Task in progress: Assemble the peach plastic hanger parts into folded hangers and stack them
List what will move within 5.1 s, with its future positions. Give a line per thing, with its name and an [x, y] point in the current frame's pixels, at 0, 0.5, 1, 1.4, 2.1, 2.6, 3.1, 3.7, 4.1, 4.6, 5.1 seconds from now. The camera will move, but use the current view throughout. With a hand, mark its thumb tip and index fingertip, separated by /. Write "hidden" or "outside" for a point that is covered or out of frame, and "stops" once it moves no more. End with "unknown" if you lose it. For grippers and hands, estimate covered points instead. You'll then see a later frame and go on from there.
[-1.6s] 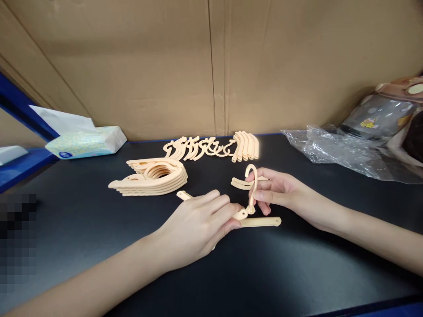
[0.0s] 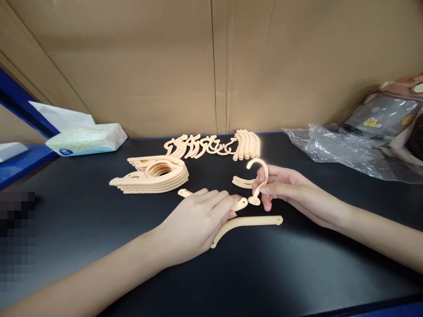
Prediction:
peach plastic hanger hook: [266, 178] [263, 178] [260, 180] [260, 179] [260, 179] [264, 179] [264, 181] [266, 182] [265, 185] [263, 187] [227, 176]
peach plastic hanger arm: [221, 203] [223, 205] [223, 206] [221, 205] [221, 204] [221, 204] [220, 207] [221, 207] [220, 208] [212, 213] [195, 231]
peach plastic hanger arm: [244, 221] [244, 221] [244, 221] [244, 221] [244, 221] [244, 221] [244, 221] [244, 221] [244, 221] [244, 221] [246, 229]
left hand: [236, 211]/[239, 205] [237, 213]/[243, 206] [236, 214]/[244, 206] [232, 214]/[242, 202] [232, 214]/[240, 203] [224, 211]/[240, 201] [236, 217]/[240, 206] [238, 218]/[239, 207] [236, 217]/[241, 205] [237, 211]/[233, 218] [228, 199]/[232, 206]
right hand: [258, 190]/[264, 187] [255, 190]/[256, 186] [255, 193]/[254, 188] [251, 193]/[255, 189] [251, 194]/[256, 189] [249, 193]/[262, 187] [251, 195]/[263, 188] [251, 195]/[246, 175] [250, 199]/[245, 177] [245, 206]/[239, 178] [250, 236]/[240, 226]

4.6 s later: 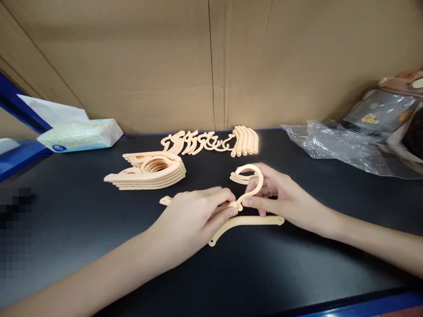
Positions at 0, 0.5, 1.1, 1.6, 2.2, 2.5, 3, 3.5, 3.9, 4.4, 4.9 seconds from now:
peach plastic hanger hook: [260, 183] [223, 171] [221, 167] [225, 172] [234, 178] [234, 181] [233, 182] [237, 181] [235, 179] [237, 186] [238, 180]
peach plastic hanger arm: [208, 210] [191, 226] [190, 227] [190, 230] [193, 233] [193, 233] [194, 233] [196, 232] [194, 233] [209, 221] [215, 222]
peach plastic hanger arm: [243, 220] [242, 227] [248, 213] [254, 212] [256, 207] [252, 210] [253, 215] [256, 218] [257, 214] [252, 199] [245, 187]
left hand: [233, 207]/[230, 214] [224, 195]/[229, 202] [226, 186]/[234, 197] [228, 188]/[238, 205] [235, 196]/[243, 208] [234, 204]/[235, 214] [234, 202]/[236, 212] [236, 206]/[240, 211] [238, 202]/[241, 207] [240, 216]/[236, 217] [245, 224]/[237, 223]
right hand: [241, 202]/[236, 174] [246, 231]/[236, 222] [253, 209]/[243, 215] [251, 215]/[259, 217] [252, 212]/[265, 211] [250, 213]/[261, 213] [248, 220]/[268, 221] [247, 221]/[267, 223] [247, 217]/[269, 222] [247, 209]/[251, 199] [248, 211]/[238, 193]

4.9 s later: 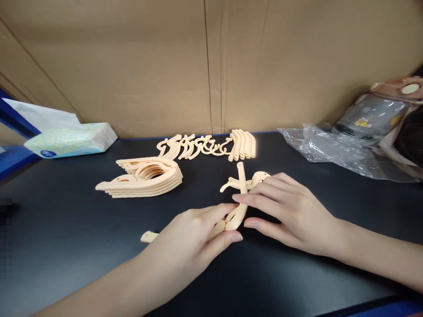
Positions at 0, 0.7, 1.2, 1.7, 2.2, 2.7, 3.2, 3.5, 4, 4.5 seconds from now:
peach plastic hanger hook: [237, 188] [247, 199] [248, 200] [250, 200] [251, 200] [250, 202] [250, 202] [250, 202] [248, 198] [245, 196]
peach plastic hanger arm: [213, 232] [243, 237] [247, 225] [255, 229] [255, 228] [254, 230] [249, 229] [247, 228] [243, 227] [242, 225]
peach plastic hanger arm: [243, 195] [245, 195] [249, 199] [256, 199] [256, 199] [254, 199] [254, 199] [254, 199] [248, 195] [248, 190]
small peach hanger end clip: [250, 187] [250, 187] [250, 187] [250, 187] [251, 186] [254, 181] [243, 245] [235, 235] [216, 206] [210, 203]
left hand: [244, 233]/[236, 232] [235, 238]/[240, 227] [229, 221]/[234, 223] [229, 225]/[235, 226] [226, 223]/[239, 218] [220, 208]/[237, 196] [256, 258]/[236, 236] [240, 237]/[226, 234] [218, 209]/[208, 221] [212, 204]/[205, 218]
right hand: [247, 220]/[236, 201] [259, 203]/[253, 205] [260, 201]/[251, 202] [267, 178]/[261, 176] [267, 179]/[263, 179] [262, 181]/[261, 181] [268, 247]/[254, 244] [255, 239]/[256, 233] [247, 227]/[254, 232] [253, 226]/[254, 228]

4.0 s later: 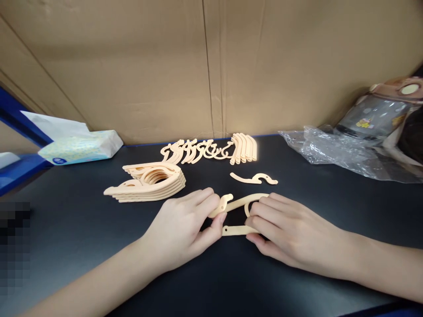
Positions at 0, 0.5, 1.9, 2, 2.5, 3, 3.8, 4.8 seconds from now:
peach plastic hanger hook: [250, 201] [247, 199] [250, 197] [250, 197] [243, 189] [247, 192] [254, 177] [254, 181]
peach plastic hanger arm: [246, 230] [245, 228] [243, 236] [242, 236] [244, 240] [241, 237] [247, 210] [246, 218]
peach plastic hanger arm: [250, 198] [250, 193] [256, 191] [256, 191] [250, 183] [256, 186] [258, 171] [257, 173]
small peach hanger end clip: [218, 209] [213, 206] [215, 209] [215, 209] [209, 202] [212, 206] [214, 203] [219, 223]
left hand: [220, 212]/[211, 224] [215, 207]/[208, 221] [222, 209]/[207, 223] [222, 209]/[207, 222] [216, 200]/[202, 216] [219, 205]/[203, 219] [221, 204]/[209, 218] [237, 228]/[216, 232]
right hand: [250, 230]/[256, 234] [255, 228]/[256, 231] [256, 235]/[252, 238] [256, 236]/[249, 237] [258, 233]/[251, 238] [256, 232]/[241, 230] [253, 209]/[246, 206] [257, 214]/[248, 216]

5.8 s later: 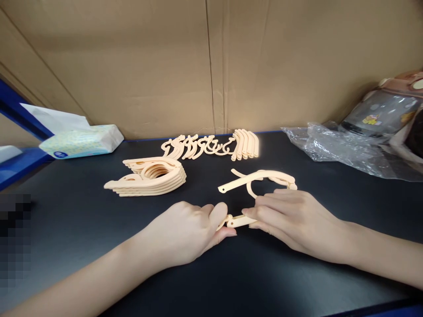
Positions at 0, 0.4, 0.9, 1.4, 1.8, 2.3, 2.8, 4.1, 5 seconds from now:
peach plastic hanger hook: [252, 180] [251, 182] [252, 184] [251, 181] [247, 184] [245, 183] [249, 190] [257, 167] [251, 176]
peach plastic hanger arm: [247, 219] [247, 221] [251, 220] [250, 218] [245, 226] [243, 231] [257, 226] [254, 228] [255, 229]
peach plastic hanger arm: [256, 175] [256, 177] [257, 179] [255, 175] [250, 178] [248, 177] [249, 187] [264, 165] [256, 171]
small peach hanger end clip: [221, 224] [223, 226] hidden hidden hidden hidden hidden [232, 208] [248, 221]
left hand: [234, 228]/[212, 232] [233, 232]/[212, 235] [234, 229]/[211, 231] [235, 229]/[213, 231] [233, 236]/[223, 237] [235, 236]/[221, 243] [233, 236]/[221, 241] [222, 221]/[229, 233] [229, 237]/[234, 243]
right hand: [251, 221]/[252, 221] [253, 222]/[251, 222] [255, 224]/[251, 225] [255, 219]/[257, 222] [251, 223]/[257, 228] [251, 226]/[254, 229] [260, 195]/[256, 196] [268, 178]/[261, 178] [259, 186]/[255, 189]

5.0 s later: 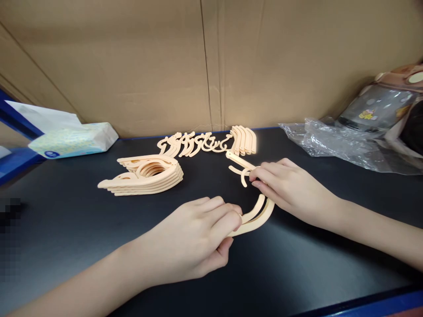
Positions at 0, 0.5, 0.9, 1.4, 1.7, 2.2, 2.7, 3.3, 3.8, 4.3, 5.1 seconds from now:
peach plastic hanger hook: [249, 173] [245, 178] [241, 188] [236, 199] [232, 203] [231, 205] [234, 207] [224, 209] [217, 205] [217, 205] hidden
peach plastic hanger arm: [252, 225] [249, 222] [241, 217] [224, 228] [221, 235] [221, 236] [219, 232] [214, 189] [215, 186] [217, 185] [222, 182]
peach plastic hanger arm: [253, 167] [248, 174] [242, 184] [242, 195] [243, 201] [244, 207] [247, 216] [224, 233] [220, 224] stops
small peach hanger end clip: [246, 217] [237, 205] [230, 196] [218, 201] [214, 204] [218, 199] [226, 197] [224, 191] stops
small peach hanger end clip: [243, 173] [243, 173] [243, 173] [243, 173] [243, 173] [243, 173] [243, 173] [243, 173] [254, 171] [251, 173] [260, 200]
left hand: [227, 234]/[232, 240] [225, 224]/[232, 231] [226, 207]/[224, 196] [206, 195]/[205, 173] [199, 197]/[207, 179] [216, 210]/[215, 168] [226, 207]/[221, 182] [212, 196]/[217, 196] [198, 195]/[210, 197] [202, 194]/[216, 192] [229, 224]/[225, 223]
right hand: [257, 182]/[253, 185] [255, 188]/[251, 191] [251, 202]/[247, 202] [261, 217]/[245, 218] [257, 218]/[242, 217] [255, 215]/[235, 210] [257, 220]/[238, 218] [248, 226]/[246, 215] [278, 166]/[262, 177] [268, 179]/[262, 182] [261, 201]/[260, 205]

